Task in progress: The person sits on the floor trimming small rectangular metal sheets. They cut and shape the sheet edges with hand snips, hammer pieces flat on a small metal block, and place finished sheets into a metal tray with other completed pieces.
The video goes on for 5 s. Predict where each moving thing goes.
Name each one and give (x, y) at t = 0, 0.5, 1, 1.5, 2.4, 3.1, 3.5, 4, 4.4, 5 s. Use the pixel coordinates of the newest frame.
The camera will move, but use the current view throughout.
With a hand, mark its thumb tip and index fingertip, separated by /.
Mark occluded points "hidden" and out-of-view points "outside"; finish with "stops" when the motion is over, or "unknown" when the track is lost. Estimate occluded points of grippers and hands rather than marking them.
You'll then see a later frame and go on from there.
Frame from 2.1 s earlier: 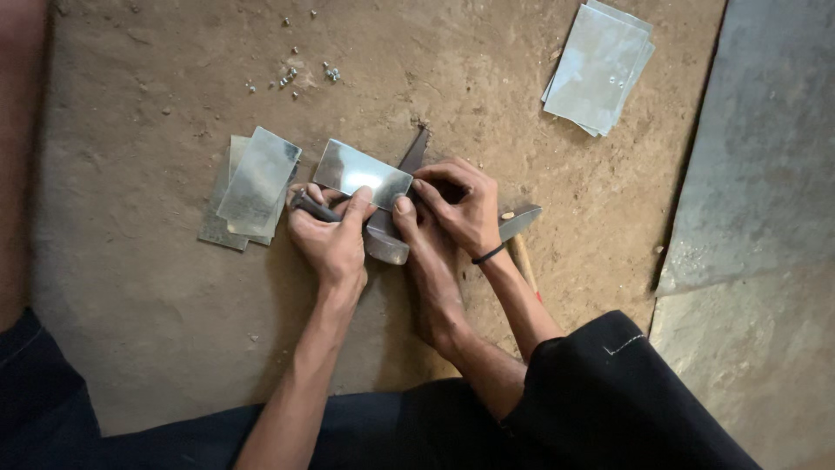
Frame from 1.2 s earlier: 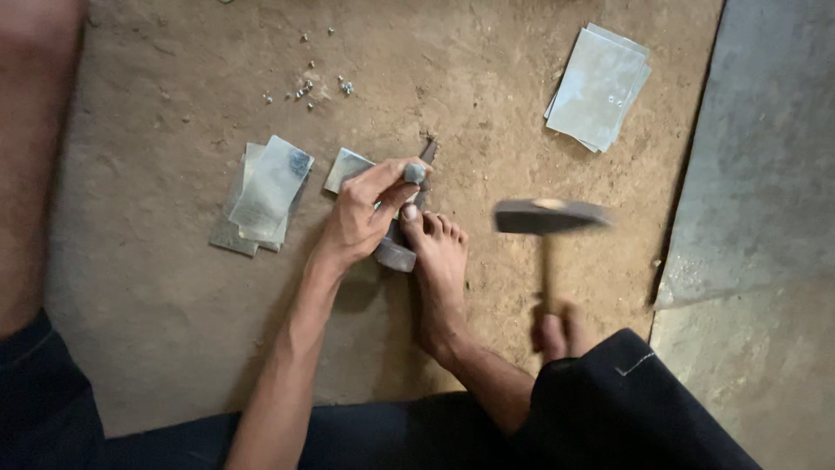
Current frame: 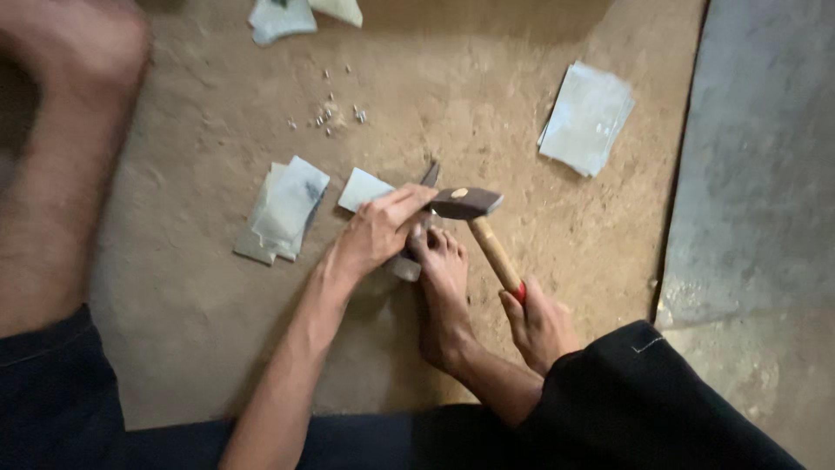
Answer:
hammer with red-ended wooden handle: (485, 235) (496, 240) (472, 240) (506, 241) stops
steel punch: (428, 205) (433, 207) (390, 169) (377, 208) (350, 203) (351, 212) (339, 209) (329, 197) stops
small rectangular metal plate: (368, 193) (368, 193) (385, 209) (377, 206) (362, 187) (368, 201) (370, 207) (371, 214) (369, 216) (364, 218)
left hand: (417, 212)/(432, 190) (415, 214)/(430, 191) (391, 176)/(400, 164) (369, 217)/(370, 196) (377, 221)/(353, 185) (381, 227)/(358, 192) (369, 208)/(348, 202) (365, 203)/(334, 212) stops
right hand: (488, 281)/(502, 282) (480, 275)/(493, 280) (467, 265)/(475, 259) (449, 168)/(443, 148) (420, 209)/(424, 201) stops

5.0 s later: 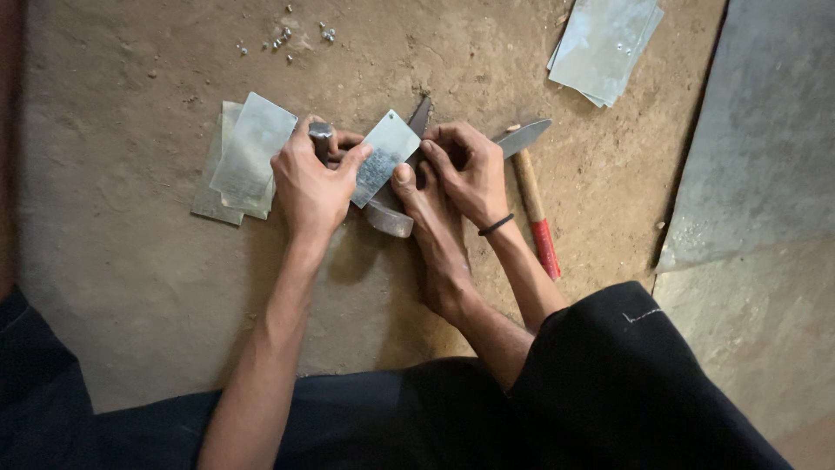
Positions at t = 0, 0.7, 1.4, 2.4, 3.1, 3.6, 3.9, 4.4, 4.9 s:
hammer with red-ended wooden handle: (528, 183) (528, 183) (772, 216) (518, 173) (650, 123) (493, 190) (529, 182) (524, 180) (530, 152)
steel punch: (321, 137) (340, 146) (426, 126) (333, 94) (327, 127) (330, 130) (80, 138) (232, 105) (217, 108)
small rectangular metal plate: (382, 157) (379, 147) hidden (387, 137) (379, 143) (378, 140) (165, 114) (110, 117) (110, 117)
stack of small rectangular metal sheets: (244, 157) (244, 157) (244, 157) (244, 157) (244, 157) (244, 157) (244, 157) (255, 108) (251, 113)
left hand: (366, 144)/(335, 154) (376, 148)/(334, 128) (417, 138)/(424, 108) (363, 114)/(350, 108) (369, 148)/(333, 135) (364, 136)/(330, 123) (161, 125)/(122, 138) (283, 143)/(223, 109) (272, 136)/(199, 101)
right hand: (429, 148)/(434, 140) (440, 155)/(444, 148) (417, 206)/(404, 172) (393, 188)/(397, 155) (404, 174)/(402, 178) (408, 193)/(407, 181) (537, 220)/(541, 218) (476, 192)/(476, 183) (501, 189)/(503, 179)

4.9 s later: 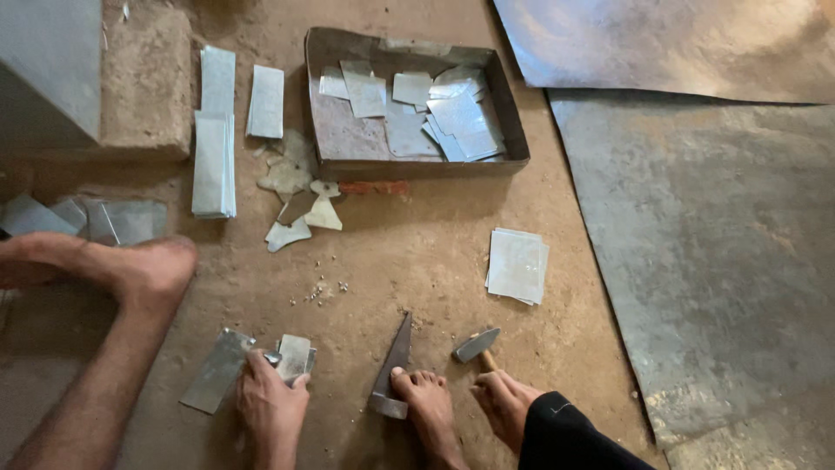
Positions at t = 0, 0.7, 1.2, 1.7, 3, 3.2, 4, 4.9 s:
steel punch: (271, 358) (273, 366) (339, 376) (339, 378) (334, 379) hidden hidden (308, 398)
stack of small rectangular metal sheets: (295, 358) (305, 362) (383, 376) (397, 372) (384, 380) (370, 403) (356, 402) (348, 414)
left hand: (305, 373)/(261, 355) (324, 361)/(294, 352) (389, 368)/(359, 360) (391, 370)/(355, 360) (389, 378)/(348, 372) (384, 377)/(383, 367) (370, 402)/(375, 359) (333, 376)/(325, 381)
right hand: (475, 390)/(475, 382) (411, 392)/(412, 390) (403, 408)/(407, 400) (415, 389)/(415, 369) (407, 399)/(399, 373) (401, 416)/(387, 388) (394, 442)/(340, 403) (363, 440)/(364, 361)

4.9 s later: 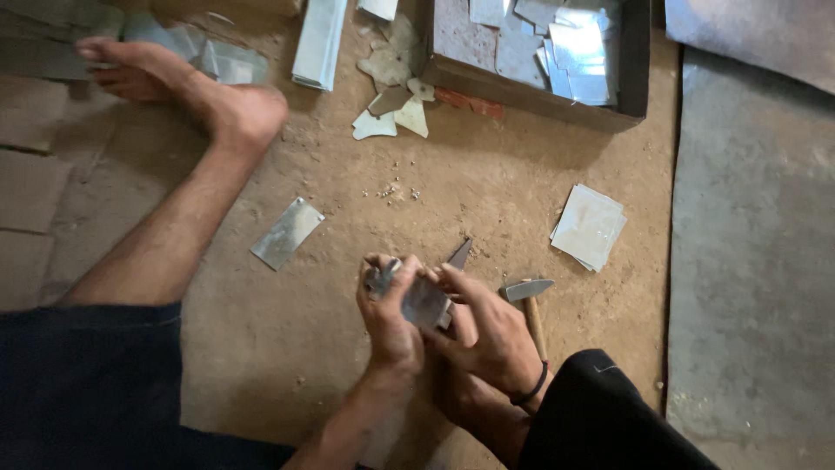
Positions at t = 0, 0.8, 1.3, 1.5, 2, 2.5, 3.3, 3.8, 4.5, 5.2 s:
steel punch: (380, 278) (423, 342) (450, 269) hidden hidden hidden (302, 287) (317, 278) (367, 285) (372, 292)
stack of small rectangular metal sheets: (423, 300) (461, 333) (479, 280) (453, 273) (469, 246) (415, 278) (353, 253) (362, 249) (413, 264) (418, 271)
left hand: (408, 265)/(398, 268) (442, 308)/(456, 313) (473, 250)/(473, 259) (430, 241)/(444, 251) (447, 213)/(456, 220) (361, 243)/(381, 252) (343, 272)/(311, 273) (356, 266)/(324, 267) (402, 280)/(374, 277) (408, 288)/(378, 282)
right hand: (421, 331)/(445, 259) (452, 348)/(487, 261) (481, 302)/(488, 263) (478, 302)/(485, 269) (476, 292)/(494, 245) (439, 303)/(437, 278) (409, 238)/(403, 220) (390, 193)/(387, 185) (451, 291)/(457, 282) (456, 295)/(456, 284)

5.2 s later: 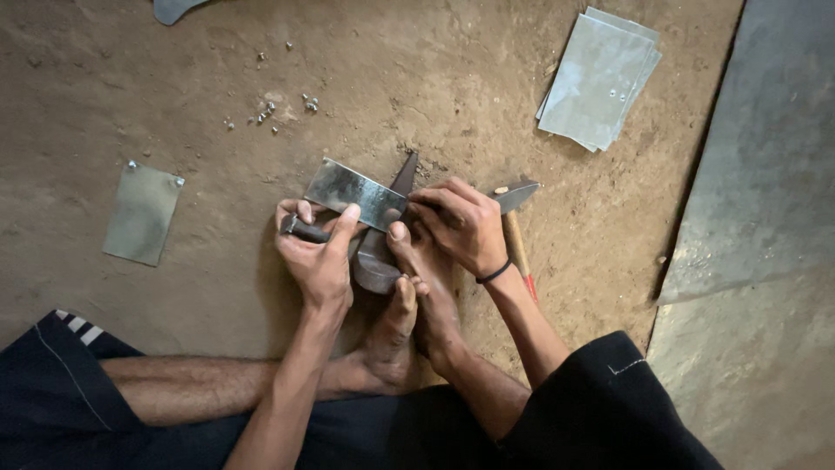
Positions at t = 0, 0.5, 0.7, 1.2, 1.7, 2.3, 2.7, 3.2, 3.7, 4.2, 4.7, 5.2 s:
hammer with red-ended wooden handle: (515, 235) (515, 235) (515, 235) (516, 248) (539, 252) (774, 403) (593, 270) (745, 320) (502, 229) (503, 228) (464, 243) (487, 206)
steel punch: (304, 230) (306, 228) (228, 257) (407, 183) (406, 179) (422, 206) (413, 190) (362, 157) (297, 171) (273, 149) (352, 165) (341, 166)
stack of small rectangular metal sheets: (356, 196) (356, 193) (340, 184) (340, 184) (340, 184) (340, 184) (340, 184) (367, 204) (347, 196) (341, 190) (365, 230) (359, 211)
left hand: (353, 210)/(309, 213) (350, 211)/(313, 211) (259, 219)/(254, 235) (405, 203)/(418, 179) (402, 196)/(406, 170) (406, 211)/(418, 189) (402, 205)/(415, 182) (361, 165)/(371, 156) (328, 188)/(296, 144) (334, 151)/(313, 172) (384, 183)/(355, 180) (373, 172)/(352, 169)
right hand: (420, 210)/(418, 195) (422, 211)/(420, 198) (488, 231)/(497, 216) (408, 239)/(412, 225) (406, 243)/(407, 222) (401, 242)/(402, 223) (405, 245)/(404, 223) (400, 238)/(398, 213) (401, 242)/(397, 214) (494, 261)/(488, 277) (493, 295)/(498, 293) (501, 264)/(494, 277)

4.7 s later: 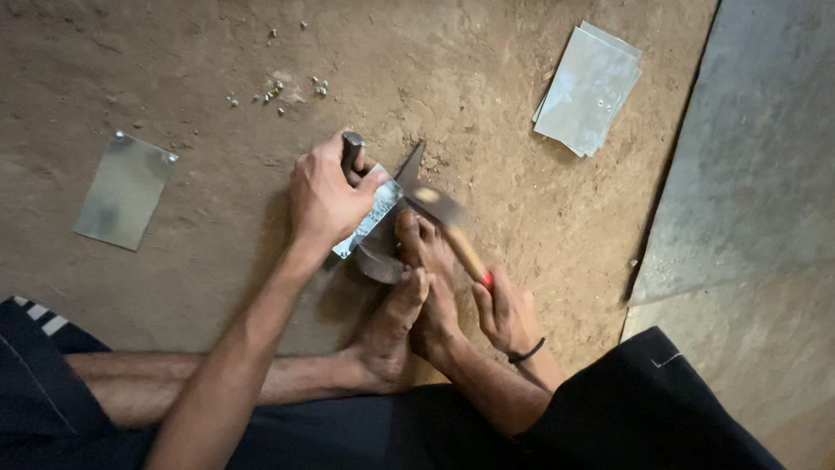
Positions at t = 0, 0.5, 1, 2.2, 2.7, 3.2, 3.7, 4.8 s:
hammer with red-ended wooden handle: (457, 236) (477, 201) (474, 193) (474, 193) (474, 193) (474, 193) (474, 193) (752, 386)
steel punch: (351, 153) (344, 151) (175, 167) (293, 212) (290, 221) (291, 227) (298, 227) (412, 173)
stack of small rectangular metal sheets: (367, 215) (371, 192) (259, 165) (360, 206) (358, 205) (358, 207) (359, 207) hidden
left hand: (382, 172)/(354, 168) (376, 159)/(355, 154) (245, 168)/(194, 154) (342, 221)/(313, 213) (341, 221)/(310, 221) (342, 224)/(312, 226) (344, 223)/(314, 228) (403, 185)/(412, 162)
right hand: (482, 288)/(486, 287) (488, 259)/(480, 273) (344, 84)/(333, 61) (414, 201)/(416, 187) (419, 204)/(413, 187) (419, 205)/(413, 188) (419, 204)/(413, 187) (386, 248)/(390, 212)

